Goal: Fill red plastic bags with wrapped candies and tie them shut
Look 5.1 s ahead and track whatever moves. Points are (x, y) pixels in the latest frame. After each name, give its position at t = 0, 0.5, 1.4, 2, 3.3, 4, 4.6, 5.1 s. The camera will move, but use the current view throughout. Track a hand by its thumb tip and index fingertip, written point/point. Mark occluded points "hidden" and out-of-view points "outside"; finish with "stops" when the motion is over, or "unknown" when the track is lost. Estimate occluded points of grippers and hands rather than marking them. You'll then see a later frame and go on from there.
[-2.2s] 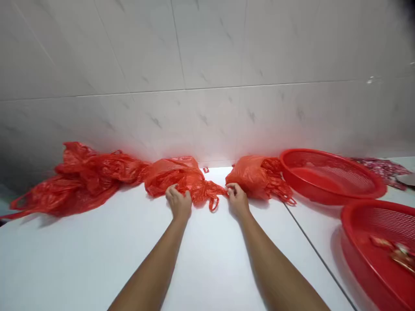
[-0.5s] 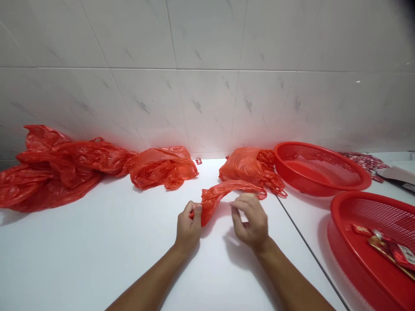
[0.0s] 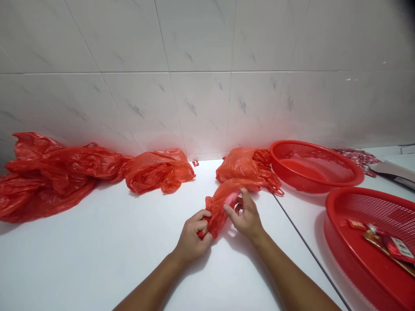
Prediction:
small red plastic bag: (224, 202) (219, 204) (195, 205) (217, 220) (215, 233) (218, 219) (219, 242) (217, 240)
left hand: (209, 234)/(199, 241) (193, 213)/(185, 195) (207, 223)/(204, 215) (205, 229)/(208, 225) (210, 254)/(209, 221) (206, 225)/(211, 219) (203, 258)/(205, 236) (205, 251)/(209, 219)
right hand: (226, 205)/(231, 191) (237, 210)/(236, 207) (221, 216)/(215, 205) (225, 232)/(225, 218) (228, 225)/(222, 224) (232, 223)/(221, 219) (246, 254)/(230, 243) (238, 261)/(221, 213)

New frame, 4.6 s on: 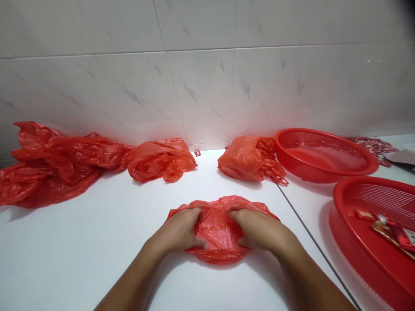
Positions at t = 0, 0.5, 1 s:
small red plastic bag: (219, 229) (217, 227) (222, 220)
left hand: (203, 243)/(205, 223) (205, 237)/(209, 206) (211, 237)/(217, 208)
right hand: (245, 240)/(229, 230) (237, 247)/(221, 201) (240, 230)/(231, 195)

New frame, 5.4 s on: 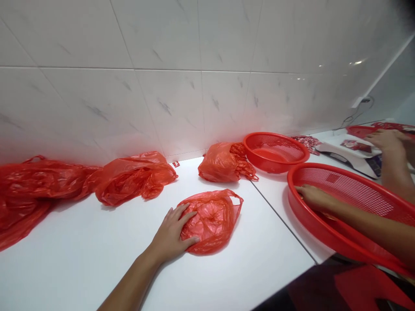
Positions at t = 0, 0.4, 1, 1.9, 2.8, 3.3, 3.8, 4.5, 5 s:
handful of gold and red wrapped candies: hidden (334, 191) (216, 203) (205, 203) (200, 216) (201, 217) (202, 215) (199, 213) (210, 209)
left hand: (195, 237)/(196, 213) (195, 237)/(196, 212) (196, 245)/(194, 215) (193, 216)/(193, 217) (193, 221)/(195, 228) (199, 230)/(200, 232) (197, 227)/(195, 235) (198, 228)/(195, 225) (184, 229)/(194, 223)

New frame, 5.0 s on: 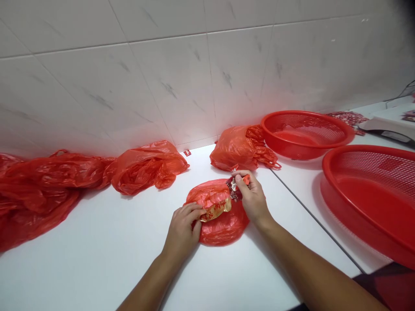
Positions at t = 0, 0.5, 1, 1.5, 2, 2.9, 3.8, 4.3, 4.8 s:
handful of gold and red wrapped candies: (223, 200) (213, 215) (214, 212) (221, 211) (220, 212) (220, 217) (214, 216) stops
left hand: (196, 219)/(207, 214) (205, 224)/(204, 216) (195, 216)/(201, 224) (200, 213)/(194, 221) (203, 217)/(202, 214) (208, 224)/(211, 213) (184, 212)/(186, 201) (170, 204)/(171, 198) (170, 198)/(171, 210)
right hand: (236, 175)/(232, 177) (217, 208)/(206, 212) (218, 193)/(215, 198) (236, 178)/(230, 182) (235, 178)/(228, 182) (231, 181)/(223, 182) (231, 195)/(220, 181) (238, 187)/(243, 180) (243, 205)/(254, 207)

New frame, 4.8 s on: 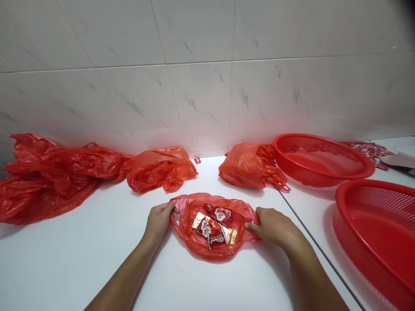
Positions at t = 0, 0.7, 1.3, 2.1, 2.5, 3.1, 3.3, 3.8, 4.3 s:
small red plastic bag: (215, 227) (206, 230) (212, 222) (226, 200) (221, 229) (222, 224) (225, 222) (218, 219) (227, 224)
left hand: (178, 201)/(177, 213) (179, 200)/(174, 216) (175, 169)/(168, 184) (199, 166)/(199, 146) (200, 172)/(213, 159) (192, 161)/(214, 164) (213, 174)/(216, 163) (221, 181)/(218, 161) (221, 191)/(222, 195)
right hand: (248, 221)/(259, 226) (219, 203)/(229, 204) (234, 185)/(252, 193) (223, 170)/(223, 144) (200, 207)/(203, 187) (205, 176)/(212, 191) (208, 171)/(217, 189) (210, 165)/(202, 181) (228, 188)/(231, 210)

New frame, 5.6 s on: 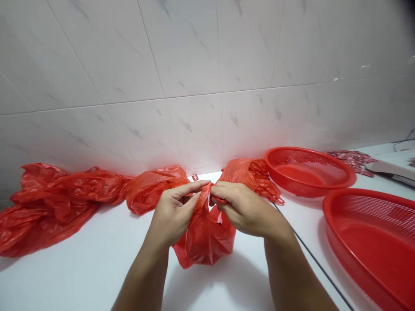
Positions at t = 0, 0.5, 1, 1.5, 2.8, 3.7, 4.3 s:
small red plastic bag: (205, 232) (207, 228) (209, 230) (202, 223) (213, 244) (214, 240) (220, 224)
left hand: (209, 193)/(211, 183) (202, 190)/(201, 192) (194, 189)/(191, 194) (193, 188)/(189, 193) (207, 212)/(204, 217) (204, 206)/(207, 203) (223, 221)/(217, 189)
right hand: (225, 204)/(225, 211) (213, 201)/(224, 209) (218, 200)/(203, 202) (224, 191)/(208, 182) (231, 166)/(233, 173) (231, 190)/(225, 175) (215, 186)/(211, 175)

